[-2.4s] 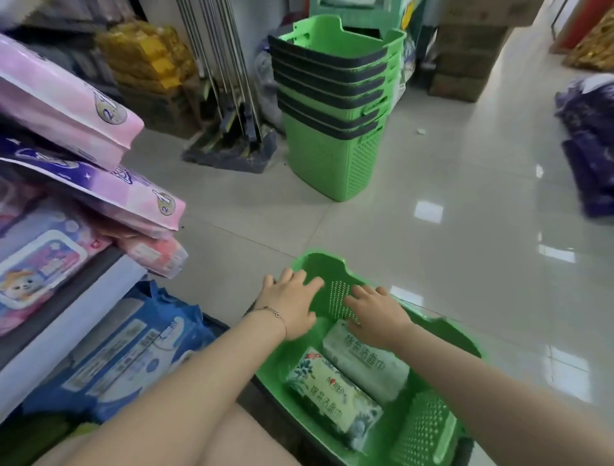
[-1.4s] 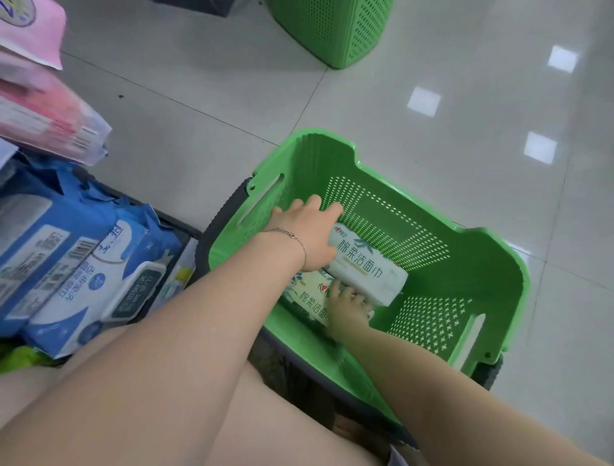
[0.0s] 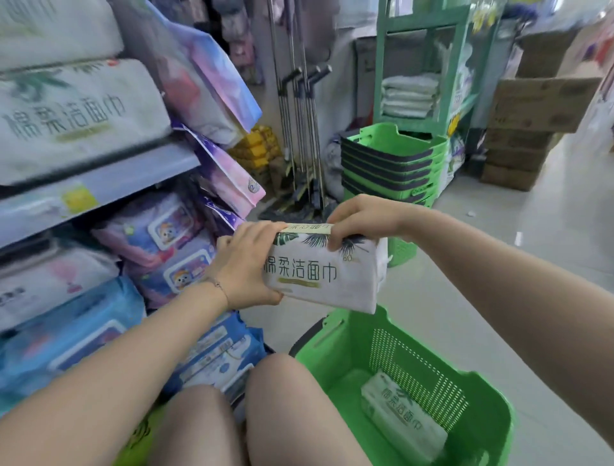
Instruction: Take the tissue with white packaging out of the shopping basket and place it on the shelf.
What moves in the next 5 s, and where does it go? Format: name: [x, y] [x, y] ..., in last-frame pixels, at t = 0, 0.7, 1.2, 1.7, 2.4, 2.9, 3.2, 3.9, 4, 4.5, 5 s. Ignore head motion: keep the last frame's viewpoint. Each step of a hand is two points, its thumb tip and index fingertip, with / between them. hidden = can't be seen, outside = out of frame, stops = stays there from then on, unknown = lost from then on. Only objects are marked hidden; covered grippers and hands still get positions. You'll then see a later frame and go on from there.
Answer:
white tissue pack with leaf print: [321, 267] [139, 143] [16, 6] [29, 20] [71, 26] stops
white tissue pack with leaf print: [403, 418] [403, 418] [403, 418] [403, 418] [403, 418] [403, 418] [403, 418] [394, 403] [394, 406] [395, 415] [385, 394]
left hand: [284, 297]/[287, 226] [106, 194]/[61, 81] outside [1, 55]/outside [118, 143]/[116, 97] [315, 279]/[317, 257] [365, 309]/[373, 284] [374, 368]/[379, 349] [374, 371]/[379, 352] [371, 367]/[375, 348] [370, 344]/[372, 320]
right hand: [325, 244]/[326, 241] [195, 190]/[152, 80] [91, 54]/outside [101, 43]/outside [178, 116]/[171, 105] [343, 258]/[344, 245] [389, 334]/[392, 317] [404, 423]/[406, 400] [404, 427]/[407, 405] [407, 458]/[411, 404] [385, 398]/[391, 353]

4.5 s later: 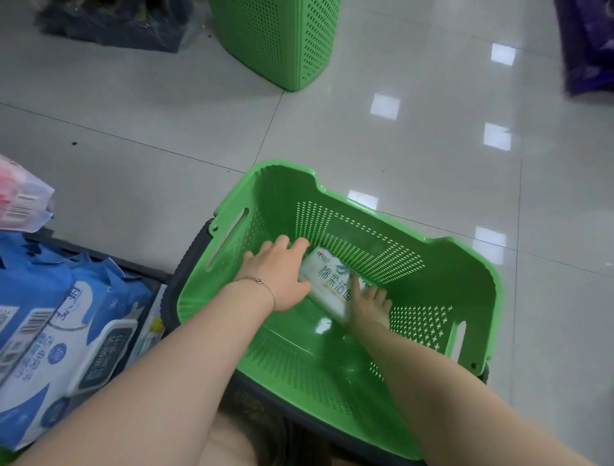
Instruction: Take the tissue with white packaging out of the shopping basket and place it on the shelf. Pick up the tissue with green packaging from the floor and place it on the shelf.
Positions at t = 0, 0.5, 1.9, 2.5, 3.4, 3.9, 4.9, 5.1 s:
left hand: [308, 273]/[307, 240] [303, 253]/[297, 207] unknown
right hand: [355, 326]/[354, 272] [333, 303]/[329, 237] unknown

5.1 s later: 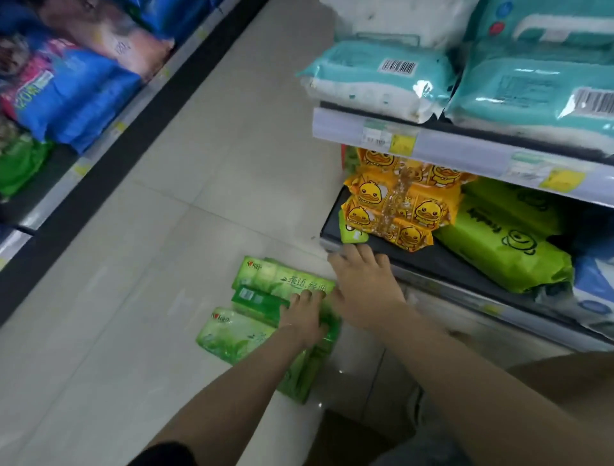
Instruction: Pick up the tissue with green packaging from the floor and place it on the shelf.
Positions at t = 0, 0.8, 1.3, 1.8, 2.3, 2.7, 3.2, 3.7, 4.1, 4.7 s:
long green tissue pack: [273, 309] [285, 309] [318, 279] [342, 175] outside hidden outside outside outside hidden
left hand: [325, 324]/[319, 293] [305, 319]/[319, 297] [343, 269]/[349, 242] [382, 101]/[372, 70] unknown
right hand: [331, 284]/[329, 253] [349, 280]/[348, 251] [378, 299]/[369, 224] [461, 156]/outside [422, 208]/outside unknown

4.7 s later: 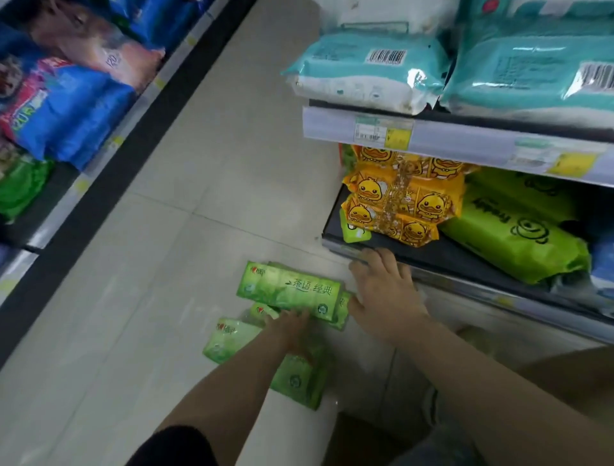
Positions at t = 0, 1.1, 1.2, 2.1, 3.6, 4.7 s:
long green tissue pack: [290, 290] [291, 287] [290, 288] [297, 259] hidden hidden
left hand: [311, 357]/[306, 310] [303, 313]/[315, 269] [306, 311]/[313, 269] [329, 293]/[336, 216] unknown
right hand: [349, 292]/[350, 262] [347, 291]/[349, 267] [353, 299]/[357, 276] [347, 294]/[333, 213] unknown

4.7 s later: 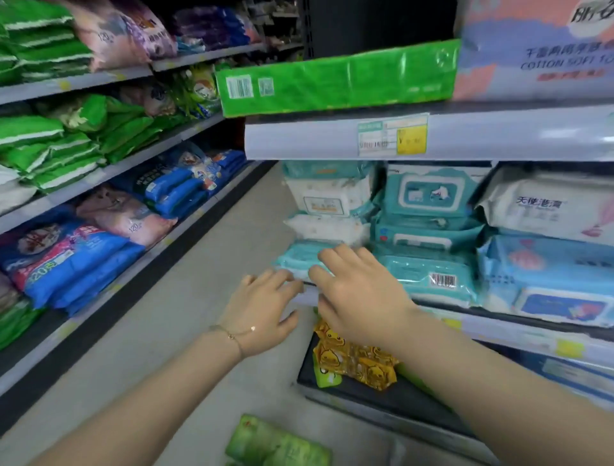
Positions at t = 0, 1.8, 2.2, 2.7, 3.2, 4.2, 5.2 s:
long green tissue pack: [278, 447] [277, 445] [281, 429] [317, 403] [322, 317] [310, 85] [341, 83]
left hand: [297, 315]/[297, 300] outside/[307, 431] [302, 464]/[287, 405] [327, 445]/[315, 374] [325, 387]/[292, 282] [211, 133]/[207, 70] [267, 183]/[259, 151]
right hand: [327, 306]/[328, 288] [328, 400]/[330, 391] [343, 411]/[339, 395] [324, 447]/[306, 363] [358, 373]/[328, 290] [404, 96]/[406, 25] [335, 194]/[339, 186]

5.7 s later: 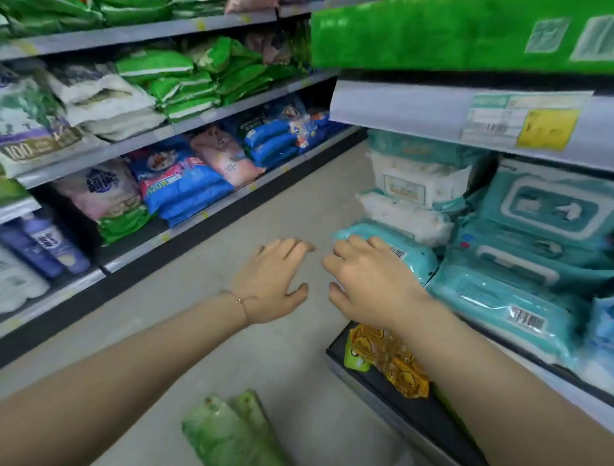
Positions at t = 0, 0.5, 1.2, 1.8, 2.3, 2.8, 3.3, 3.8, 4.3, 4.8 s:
long green tissue pack: [225, 437] [225, 437] [237, 428] [223, 463] outside [227, 425] [237, 324] [199, 249] [237, 198] [246, 147]
left hand: [309, 284]/[312, 249] [259, 411]/[268, 379] outside outside/[265, 413] outside [241, 431]/[238, 431] [234, 353]/[233, 317] [196, 278]/[212, 237] [266, 264]/[239, 141] [311, 186]/[306, 115]
right hand: [340, 297]/[343, 281] [268, 371]/[276, 357] [304, 374]/[308, 365] [289, 386]/[292, 377] [277, 393]/[282, 384] [266, 395]/[269, 385] [290, 326]/[283, 299] [289, 312]/[274, 231] [386, 225]/[318, 174] [411, 121]/[312, 84]

